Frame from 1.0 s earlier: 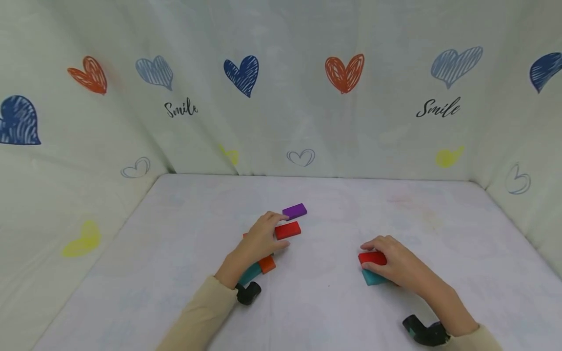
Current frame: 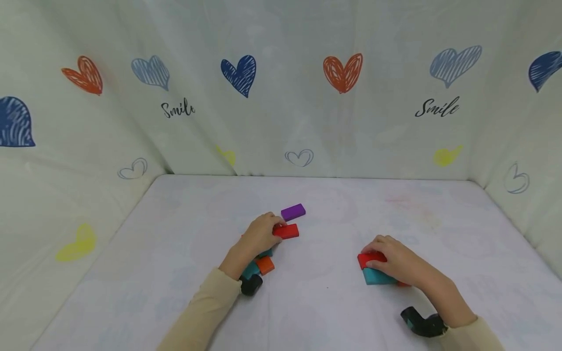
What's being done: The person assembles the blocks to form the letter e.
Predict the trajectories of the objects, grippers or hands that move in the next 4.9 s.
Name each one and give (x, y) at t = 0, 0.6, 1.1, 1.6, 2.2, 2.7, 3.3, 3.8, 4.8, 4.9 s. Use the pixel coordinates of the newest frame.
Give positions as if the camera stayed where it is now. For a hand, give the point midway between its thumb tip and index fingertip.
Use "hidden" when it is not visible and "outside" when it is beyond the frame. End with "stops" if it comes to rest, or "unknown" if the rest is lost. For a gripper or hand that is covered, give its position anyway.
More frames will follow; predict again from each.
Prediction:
red rectangular block: (372, 259) (373, 259) (368, 258) (334, 239) (315, 231) stops
right hand: (363, 264) (365, 262) (361, 256) (328, 235) (309, 226) (308, 224) (308, 225) (308, 224) (333, 220) (344, 226)

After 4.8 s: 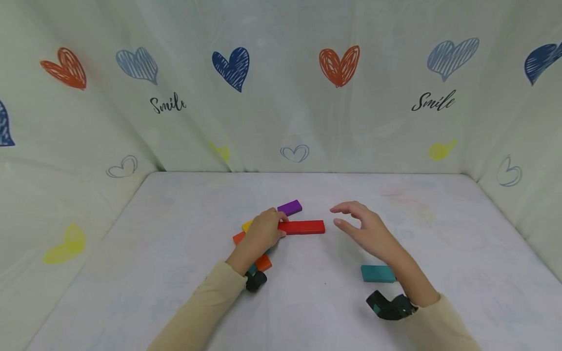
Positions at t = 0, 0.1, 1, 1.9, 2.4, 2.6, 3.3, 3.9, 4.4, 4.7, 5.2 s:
small orange square block: (403, 273) (403, 273) (402, 272) (401, 272) (402, 273) (401, 271) (364, 256) (340, 235) (334, 225) stops
right hand: (330, 218) (342, 224) (403, 280) (402, 278) (401, 278) (401, 276) (364, 261) (339, 238) (333, 227) stops

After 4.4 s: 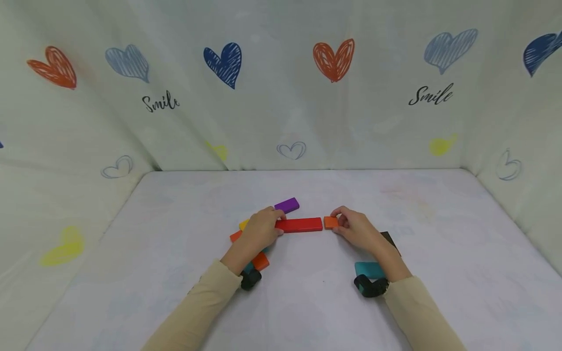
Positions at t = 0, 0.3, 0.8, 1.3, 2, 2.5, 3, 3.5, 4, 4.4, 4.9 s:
teal rectangular block: (371, 270) (371, 270) (371, 270) (371, 270) (371, 270) (371, 271) (370, 270) (370, 269) (371, 269) (368, 265) (361, 245)
right hand: (330, 225) (328, 224) (327, 224) (326, 224) (347, 240) (358, 272) (362, 273) (365, 274) (366, 276) (363, 271) (357, 248)

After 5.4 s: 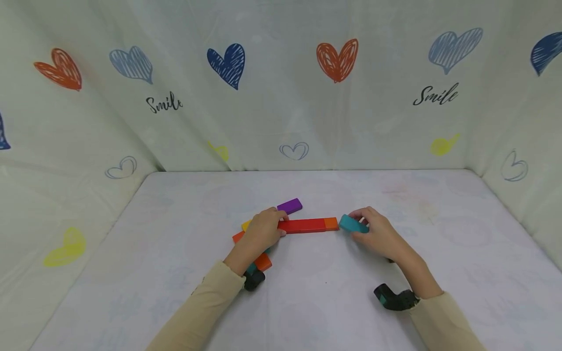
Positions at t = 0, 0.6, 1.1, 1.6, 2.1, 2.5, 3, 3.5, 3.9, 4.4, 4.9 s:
teal rectangular block: (354, 225) (340, 205) (328, 200) (325, 207) stops
right hand: (349, 226) (337, 205) (325, 200) (326, 204) stops

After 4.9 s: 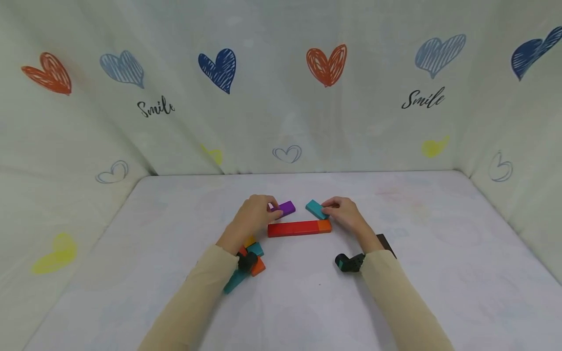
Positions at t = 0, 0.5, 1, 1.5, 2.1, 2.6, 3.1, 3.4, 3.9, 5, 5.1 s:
purple rectangular block: (284, 209) (285, 208) (289, 206) (294, 204) stops
left hand: (275, 215) (277, 212) (282, 208) (286, 205) (287, 202) (287, 203) (287, 203) (286, 199) (283, 214) (265, 232) (265, 232)
right hand: (320, 209) (320, 208) (320, 209) (320, 209) (320, 209) (320, 208) (320, 209) (321, 208) (320, 208) (348, 205) (358, 212)

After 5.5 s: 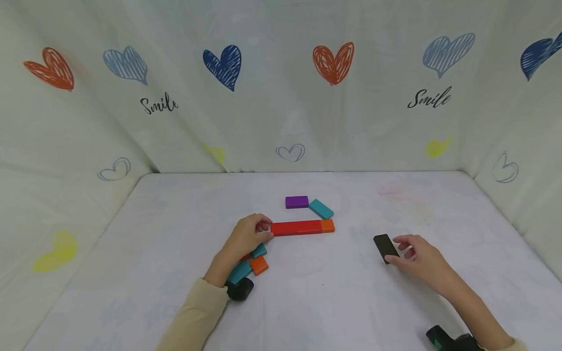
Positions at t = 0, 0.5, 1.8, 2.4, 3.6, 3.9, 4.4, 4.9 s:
dark brown rectangular block: (386, 249) (386, 248) (327, 200) (282, 200) (278, 212) stops
right hand: (388, 251) (389, 257) (333, 201) (285, 193) (278, 200) (289, 194) (320, 213) (313, 227)

